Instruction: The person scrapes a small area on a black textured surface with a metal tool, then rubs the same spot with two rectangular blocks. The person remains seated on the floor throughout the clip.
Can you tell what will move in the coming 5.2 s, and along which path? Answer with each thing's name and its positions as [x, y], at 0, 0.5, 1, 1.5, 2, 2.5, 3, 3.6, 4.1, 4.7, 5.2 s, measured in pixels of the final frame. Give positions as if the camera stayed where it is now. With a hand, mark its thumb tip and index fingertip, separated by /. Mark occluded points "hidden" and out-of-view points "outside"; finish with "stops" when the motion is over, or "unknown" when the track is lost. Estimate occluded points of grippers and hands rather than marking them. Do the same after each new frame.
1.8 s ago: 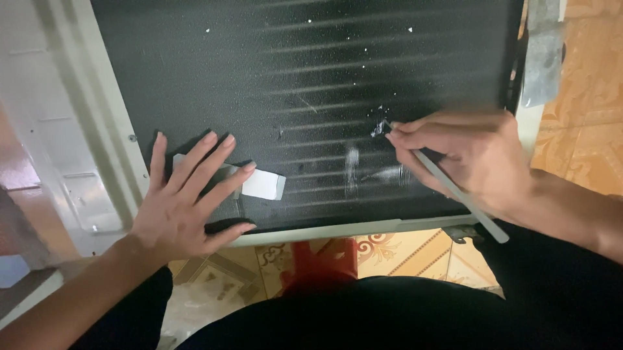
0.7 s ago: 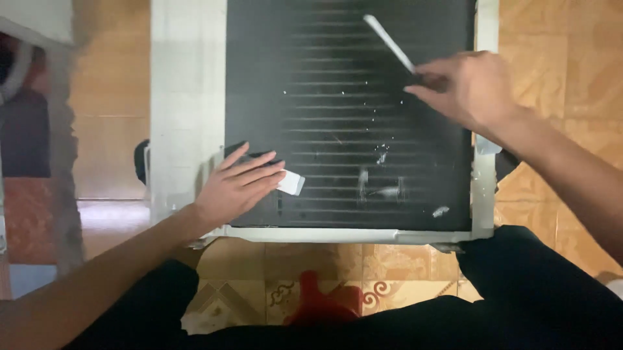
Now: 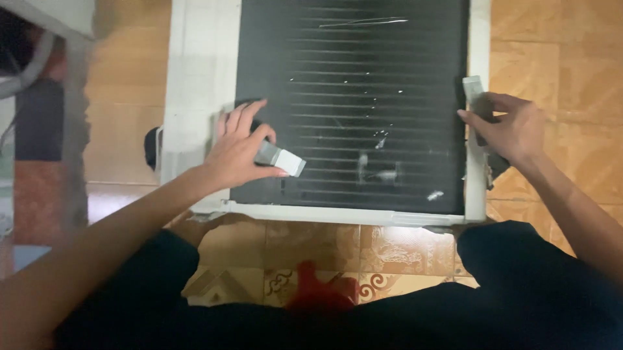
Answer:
gray metal plate with white end: [269, 155] [268, 162] [287, 144] [322, 139] [343, 149] [343, 145] [350, 147] stops
plain gray notched metal plate: [477, 112] [471, 129] [545, 91] [461, 156] [435, 165] [434, 166] [419, 159] [405, 162] [401, 165] [403, 165] [406, 166]
left hand: [283, 175]/[269, 145] [283, 173]/[266, 162] [289, 117]/[299, 129] [343, 151]/[326, 124] [363, 150]/[361, 138] [362, 145]/[361, 136] [363, 147]/[363, 134] stops
right hand: [466, 117]/[485, 100] [471, 127]/[483, 113] [557, 70]/[546, 81] [463, 138]/[426, 141] [409, 164]/[412, 149] [408, 165]/[410, 148] [390, 164]/[405, 133] [383, 162]/[392, 138] [382, 163]/[388, 136] [380, 158]/[390, 137] [379, 154]/[391, 136]

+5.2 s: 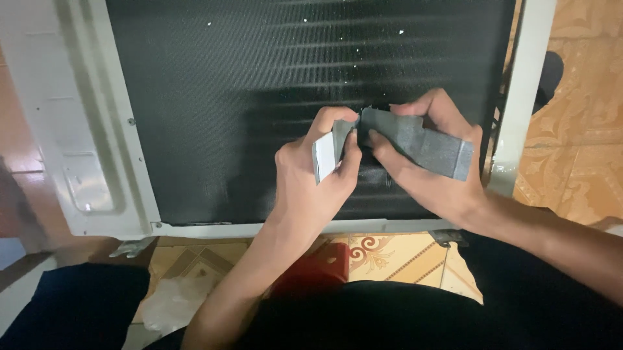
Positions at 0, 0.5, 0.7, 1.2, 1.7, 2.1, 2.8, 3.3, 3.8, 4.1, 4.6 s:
gray metal plate with white end: [334, 148] [339, 146] [340, 148] [348, 146] [344, 149] [332, 147] stops
plain gray notched metal plate: [418, 142] [408, 143] [411, 143] [411, 144] [459, 113] [454, 122] [418, 135] [420, 125] [404, 140] [413, 138] [420, 146]
left hand: [349, 139]/[349, 117] [351, 139]/[351, 111] [352, 141]/[355, 110] [352, 136]/[357, 108] [358, 136]/[364, 106] [350, 138]/[353, 114] stops
right hand: [379, 143]/[399, 114] [378, 147]/[388, 121] [378, 148]/[387, 122] [374, 150]/[386, 125] [416, 124]/[433, 89] [411, 132]/[412, 125] [383, 145]/[381, 143] [381, 125]/[380, 125] [379, 134]/[380, 144] [382, 136]/[377, 149] [386, 145]/[381, 148]

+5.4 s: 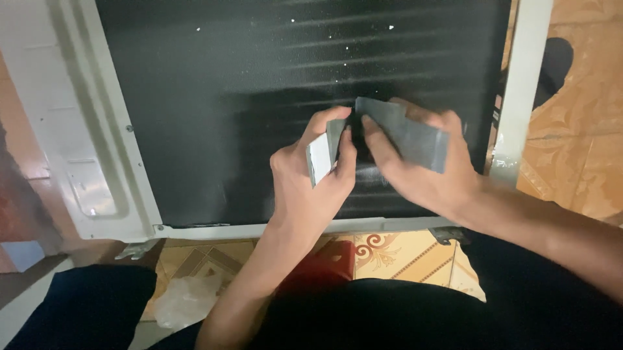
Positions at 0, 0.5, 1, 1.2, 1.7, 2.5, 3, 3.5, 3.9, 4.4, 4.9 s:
plain gray notched metal plate: [402, 131] [408, 149] [414, 153] [411, 152] [412, 159] [420, 169] [420, 171] [412, 170] [398, 159] [401, 158] [392, 160]
right hand: [371, 130]/[371, 130] [375, 151]/[368, 155] [380, 155]/[374, 155] [380, 153]/[376, 155] [377, 154]/[380, 162] [381, 162]/[381, 169] [380, 163]/[380, 169] [375, 165]/[377, 171] [371, 155]/[370, 150] [366, 147]/[363, 168] [363, 144]/[364, 170]

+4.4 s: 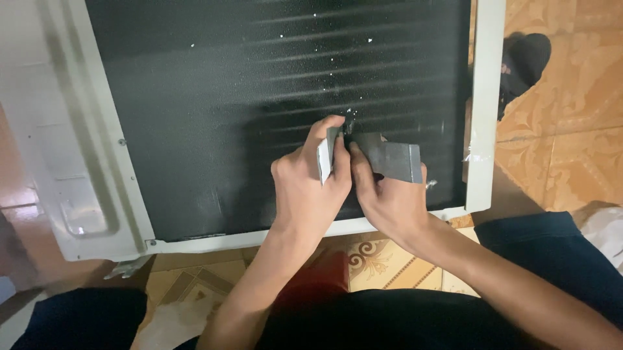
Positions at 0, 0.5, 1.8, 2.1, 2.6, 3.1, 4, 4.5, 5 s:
plain gray notched metal plate: [386, 157] [379, 158] [398, 149] [396, 150] [391, 150] [390, 146] [399, 142] [455, 104] [450, 100]
right hand: [354, 148]/[353, 168] [352, 146]/[355, 170] [363, 140]/[352, 154] [363, 142]/[357, 158] [360, 143]/[354, 164] [358, 138]/[351, 148] [358, 136]/[354, 157] [418, 90]/[404, 113] [411, 88]/[398, 108]

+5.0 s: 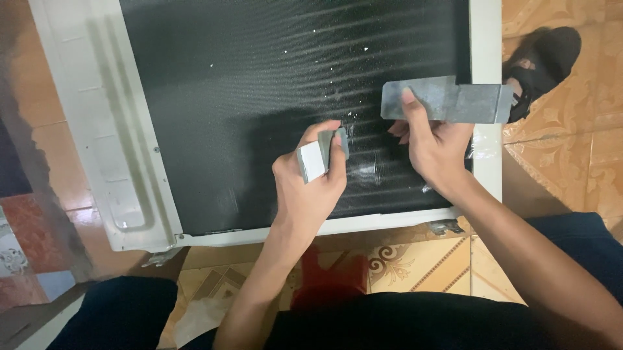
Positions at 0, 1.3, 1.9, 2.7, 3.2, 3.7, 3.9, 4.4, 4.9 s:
plain gray notched metal plate: [448, 101] [419, 120] [393, 125] [380, 134] [385, 138] [390, 135] [400, 140] [403, 156] [389, 162]
left hand: [336, 143]/[336, 124] [334, 138]/[337, 122] [336, 138]/[335, 121] [336, 137]/[336, 119] [338, 138]/[336, 121] [338, 137]/[337, 118] [336, 135]/[335, 116] [331, 136]/[327, 115] [332, 139]/[329, 116]
right hand: [408, 91]/[399, 111] [380, 114]/[378, 136] [361, 114]/[358, 148] [356, 138]/[354, 141] [363, 136]/[368, 168] [368, 134]/[376, 168] [374, 145]/[381, 174] [367, 153]/[370, 162] [358, 152]/[357, 159]

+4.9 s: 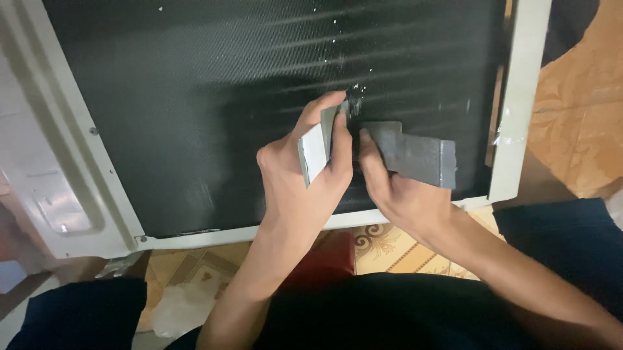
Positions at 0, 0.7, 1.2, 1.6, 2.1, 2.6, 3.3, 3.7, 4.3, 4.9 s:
plain gray notched metal plate: [404, 153] [396, 141] [419, 138] [410, 145] [393, 158] [401, 144] [415, 138] [407, 138] [412, 137] [406, 133]
right hand: [366, 140]/[364, 148] [365, 131]/[363, 122] [378, 134]/[376, 145] [371, 137]/[371, 145] [362, 140]/[363, 130] [364, 130]/[360, 134] [376, 130]/[370, 148] [373, 126]/[370, 138] [374, 124]/[369, 139] [366, 124]/[360, 132]

